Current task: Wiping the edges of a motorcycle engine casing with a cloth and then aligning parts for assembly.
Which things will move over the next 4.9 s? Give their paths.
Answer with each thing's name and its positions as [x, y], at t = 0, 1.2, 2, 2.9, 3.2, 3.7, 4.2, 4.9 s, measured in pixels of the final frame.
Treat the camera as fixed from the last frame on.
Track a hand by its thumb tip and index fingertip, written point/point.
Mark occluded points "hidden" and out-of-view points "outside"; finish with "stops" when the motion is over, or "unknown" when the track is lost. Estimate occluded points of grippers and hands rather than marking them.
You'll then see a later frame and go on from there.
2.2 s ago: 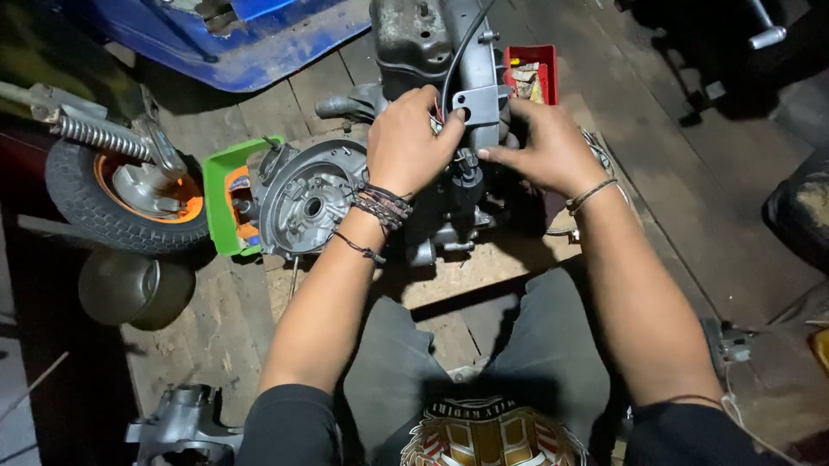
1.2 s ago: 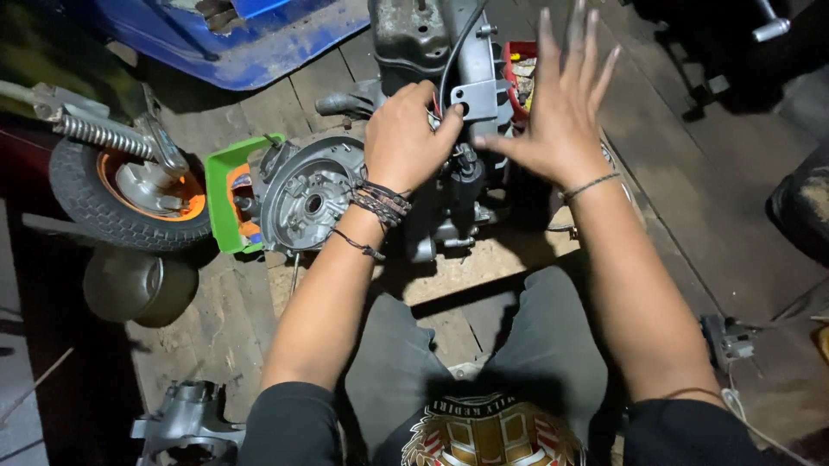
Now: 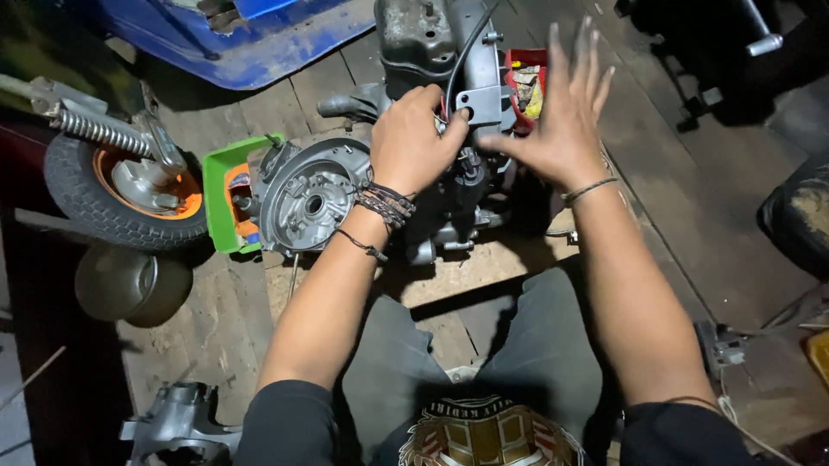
right hand: [474, 151]/[556, 28] [469, 140]/[525, 52] [483, 157]/[536, 53] [464, 127]/[531, 33] [491, 140]/[551, 41] [479, 135]/[556, 44] [483, 161]/[550, 60] [476, 154]/[536, 57]

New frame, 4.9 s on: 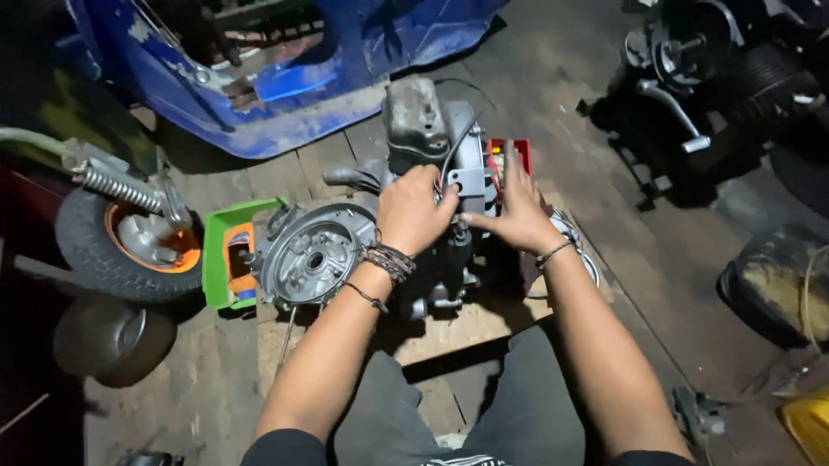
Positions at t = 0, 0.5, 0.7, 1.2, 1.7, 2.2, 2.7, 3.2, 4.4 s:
right hand: [463, 220]/[511, 144] [464, 204]/[523, 129] [461, 218]/[504, 143] [460, 202]/[521, 132] [464, 212]/[505, 152] [461, 225]/[510, 141] [459, 210]/[520, 132] [461, 206]/[513, 138] [467, 205]/[516, 139]

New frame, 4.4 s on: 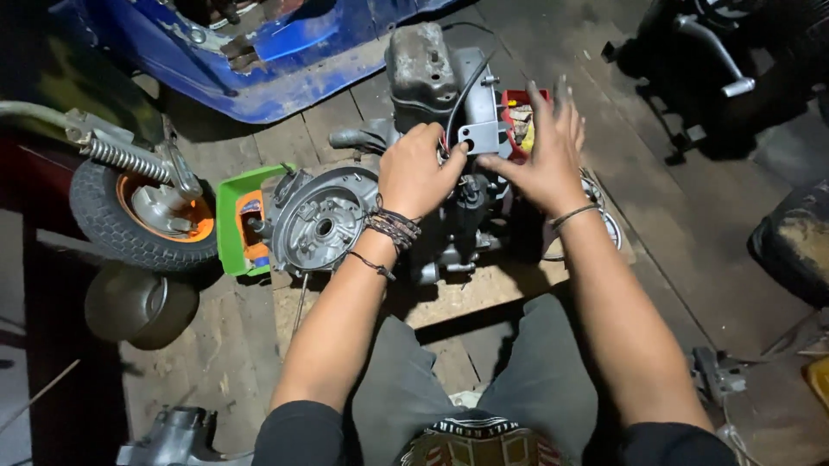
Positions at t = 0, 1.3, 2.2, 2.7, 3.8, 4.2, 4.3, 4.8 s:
right hand: [477, 165]/[532, 87] [470, 176]/[514, 88] [474, 162]/[539, 77] [468, 152]/[534, 59] [485, 164]/[542, 78] [486, 172]/[542, 79] [489, 188]/[534, 87] [478, 187]/[525, 88]

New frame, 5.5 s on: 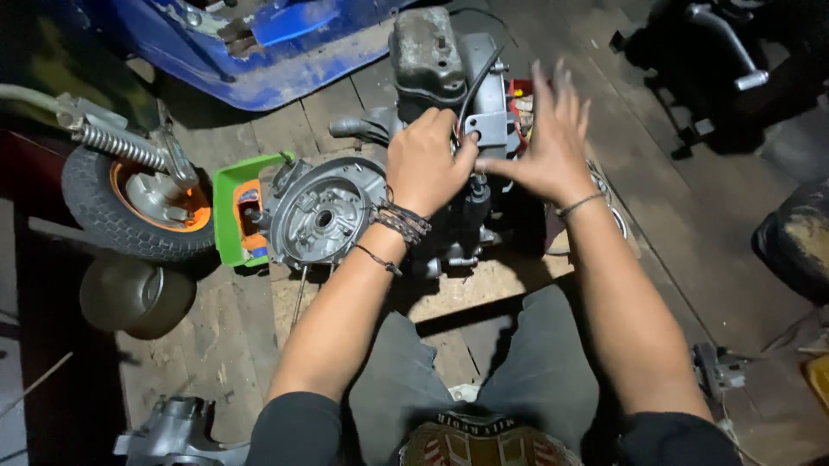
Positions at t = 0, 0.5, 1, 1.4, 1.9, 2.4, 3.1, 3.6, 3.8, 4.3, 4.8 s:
maroon cloth rag: [547, 205] [547, 205] [547, 205] [547, 205] [547, 205] [547, 205] [547, 205] [547, 205] [547, 205] [534, 217] [568, 222]
right hand: [475, 171]/[537, 66] [472, 152]/[539, 61] [472, 156]/[538, 60] [470, 151]/[543, 43] [478, 150]/[556, 41] [487, 146]/[567, 40] [582, 106]/[659, 53] [554, 158]/[556, 132] [544, 147]/[547, 148] [541, 177]/[547, 167] [585, 108]/[571, 119]

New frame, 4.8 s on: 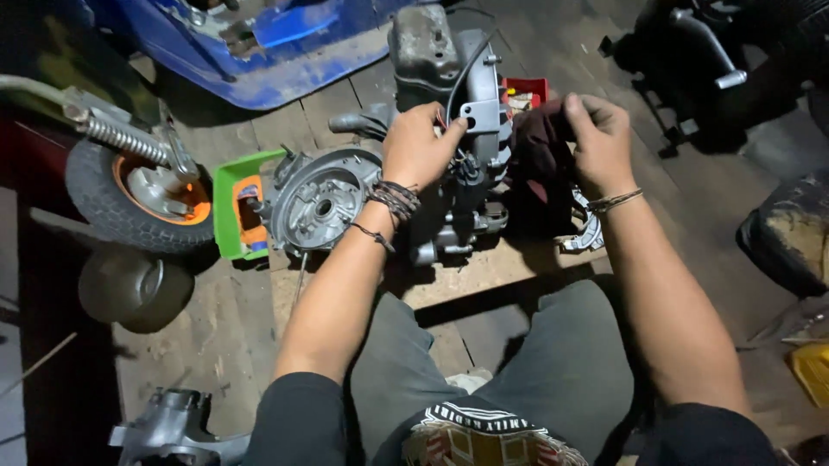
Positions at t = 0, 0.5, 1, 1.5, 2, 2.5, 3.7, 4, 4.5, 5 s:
maroon cloth rag: [541, 155] [515, 132] [496, 129] [504, 144] [511, 148] [508, 141] [492, 135] [503, 146] [505, 142] [503, 138]
left hand: [461, 123]/[440, 140] [458, 128]/[443, 147] [457, 130]/[435, 148] stops
right hand: [572, 98]/[559, 109] [497, 158]/[510, 145] [487, 173]/[496, 157] [493, 173]/[510, 155] [507, 176]/[528, 162] [498, 177]/[509, 163] [484, 170]/[488, 154] [505, 171]/[509, 155] [498, 180]/[503, 160] [490, 178]/[499, 165]

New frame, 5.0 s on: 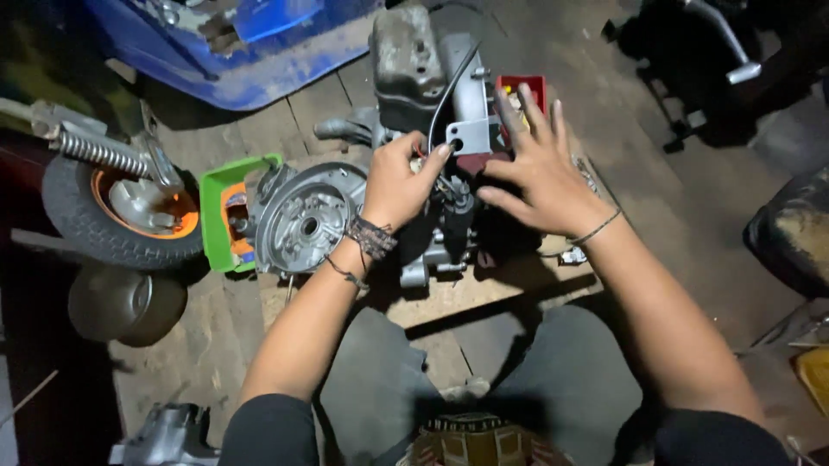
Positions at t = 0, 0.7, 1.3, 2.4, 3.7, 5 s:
left hand: [443, 150]/[419, 166] [442, 152]/[422, 170] [441, 154]/[419, 169] [413, 157]/[403, 144] [455, 160]/[431, 157] [440, 150]/[430, 154]
right hand: [481, 193]/[491, 178] [483, 195]/[490, 178] [487, 201]/[491, 184] [481, 209]/[481, 184] [486, 235]/[488, 199] [491, 239]/[496, 184]

